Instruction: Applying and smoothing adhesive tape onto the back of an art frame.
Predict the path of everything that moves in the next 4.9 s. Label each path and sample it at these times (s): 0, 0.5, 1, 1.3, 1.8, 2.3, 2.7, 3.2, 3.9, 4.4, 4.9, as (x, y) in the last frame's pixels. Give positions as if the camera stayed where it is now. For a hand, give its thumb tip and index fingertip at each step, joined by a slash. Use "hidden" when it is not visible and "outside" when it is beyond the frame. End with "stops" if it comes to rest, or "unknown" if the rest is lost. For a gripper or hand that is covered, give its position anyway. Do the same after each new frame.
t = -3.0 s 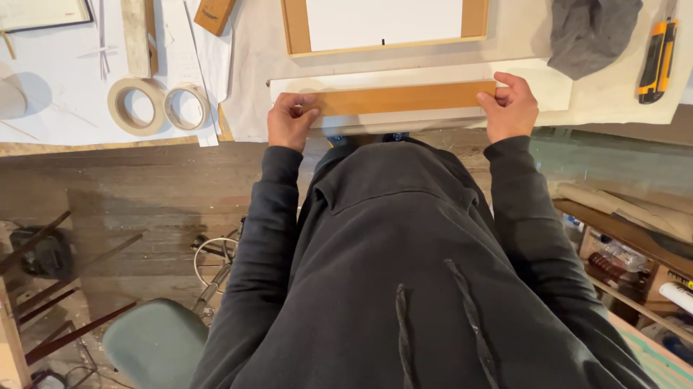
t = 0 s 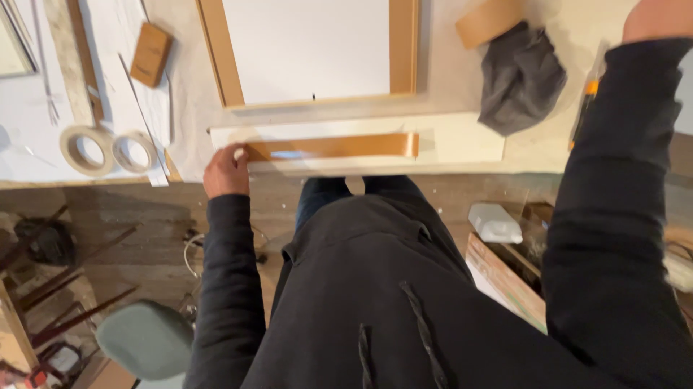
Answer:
brown paper tape strip: (328, 147) (324, 152) (303, 156) (314, 161) (329, 167) (321, 175) (323, 178) (316, 184) (314, 180) (316, 177) (315, 173)
black foam brush with wooden handle: hidden hidden (519, 148) (509, 155) (509, 159) (500, 203) (424, 188) (402, 178) (381, 179) (340, 188) (374, 183)
left hand: (243, 155)/(241, 146) (236, 143)/(231, 141) (208, 142)/(191, 131) (222, 153)/(220, 148) (236, 171)/(233, 164) (230, 178)/(230, 174) (233, 178)/(234, 174) (233, 181)/(232, 175) (235, 195)/(242, 186) (237, 198)/(242, 181) (232, 199)/(236, 178)

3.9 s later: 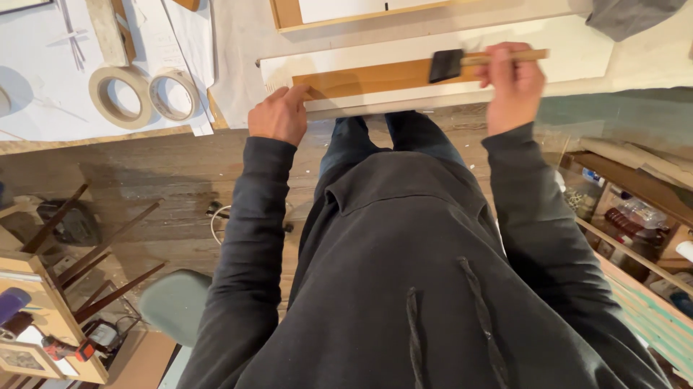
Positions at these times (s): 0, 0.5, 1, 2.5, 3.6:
brown paper tape strip: (390, 77) (386, 72) (381, 66) (380, 56) (403, 58)
black foam brush with wooden handle: (483, 59) (426, 79) (489, 51) (548, 30) (542, 51)
right hand: (509, 47)/(495, 51) (428, 81)/(425, 78) (499, 50)/(504, 51) (548, 34)/(547, 44) (557, 46)/(564, 53)

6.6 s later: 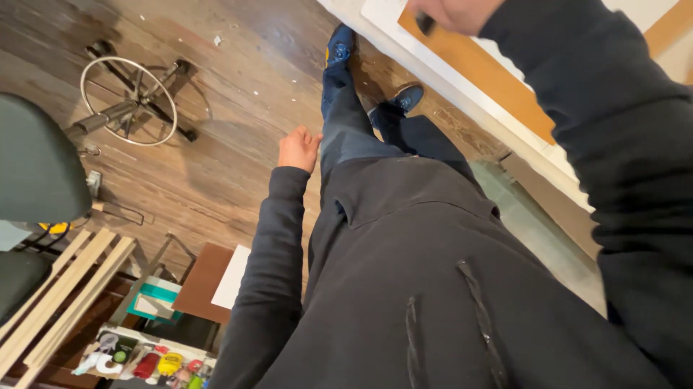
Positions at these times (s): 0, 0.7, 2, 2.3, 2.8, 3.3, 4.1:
black foam brush with wooden handle: (426, 21) (397, 19) (380, 52) (465, 90) (394, 22) (372, 12) (485, 132)
left hand: (321, 134)/(304, 144) (323, 131)/(307, 140) (327, 122)/(310, 129) (325, 121)/(308, 127) (324, 118)/(307, 126) (323, 116)/(305, 124) (328, 115)/(309, 114)
right hand: (422, 18)/(419, 11) (400, 19)/(406, 12) (378, 55)/(382, 40) (452, 83)/(461, 74) (399, 42)/(406, 29) (377, 21)/(384, 8) (494, 136)/(496, 142)

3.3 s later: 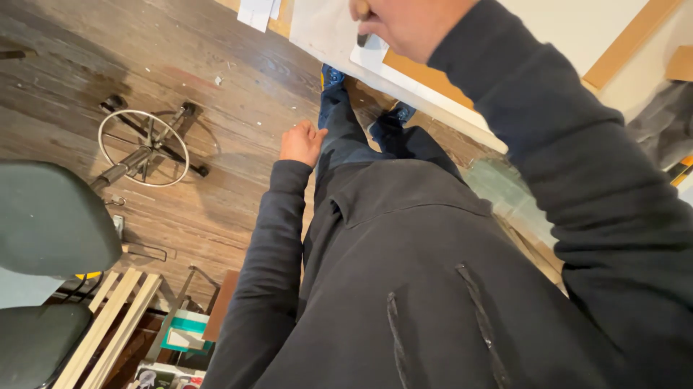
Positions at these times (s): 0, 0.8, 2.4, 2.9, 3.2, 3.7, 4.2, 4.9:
brown paper tape strip: (450, 89) (450, 89) (450, 89) (450, 89) (450, 89) (473, 122) (494, 131) (568, 114)
black foam brush with wooden handle: (363, 24) (488, 125) hidden hidden hidden hidden hidden hidden
left hand: (326, 130)/(310, 140) (330, 129)/(312, 130) (320, 120)/(302, 116) (341, 135)/(323, 134) (346, 132)/(327, 131) (344, 128)/(326, 124) (435, 137)/(427, 123) (414, 82)/(414, 77)
right hand: (369, 32)/(374, 19) (498, 128)/(501, 134) outside unknown

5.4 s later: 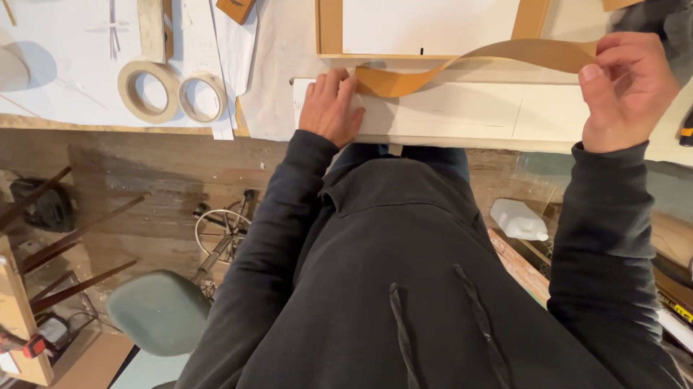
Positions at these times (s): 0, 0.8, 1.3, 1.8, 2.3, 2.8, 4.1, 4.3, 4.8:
brown paper tape strip: (471, 55) (478, 58) (491, 68) (434, 40) (436, 40) (441, 40) stops
left hand: (359, 111)/(356, 81) (383, 100)/(372, 69) (346, 78)/(341, 76) (326, 43)/(322, 41) (327, 45)/(308, 27) (326, 40)/(305, 28) (328, 39)/(305, 39) (326, 45)/(320, 35) (329, 48)/(324, 35)
right hand: (590, 69)/(601, 69) (599, 75)/(614, 69) (636, 90)/(645, 84) (557, 47)/(559, 52) (551, 49)/(554, 52) (558, 48)/(559, 56) stops

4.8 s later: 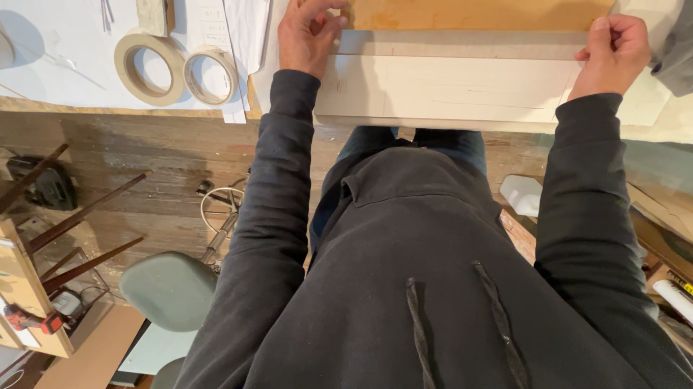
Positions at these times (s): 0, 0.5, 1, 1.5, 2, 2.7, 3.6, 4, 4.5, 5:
brown paper tape strip: (476, 14) (474, 15) (475, 17) (473, 17) (470, 20) stops
left hand: (343, 20)/(338, 6) (344, 26)/(338, 6) (456, 91)/(451, 27) (396, 78)/(372, 23) (406, 87)/(401, 33) (427, 92)/(422, 33) (486, 105)/(502, 39) (492, 100)/(508, 36) stops
right hand: (602, 21)/(603, 27) (600, 22)/(602, 29) (600, 29)/(601, 32) (600, 28)/(601, 32) (600, 27)/(600, 29) (598, 27)/(598, 28) (590, 27)/(590, 32) (589, 29)/(588, 37) (590, 29)/(589, 36) (587, 25)/(582, 41)

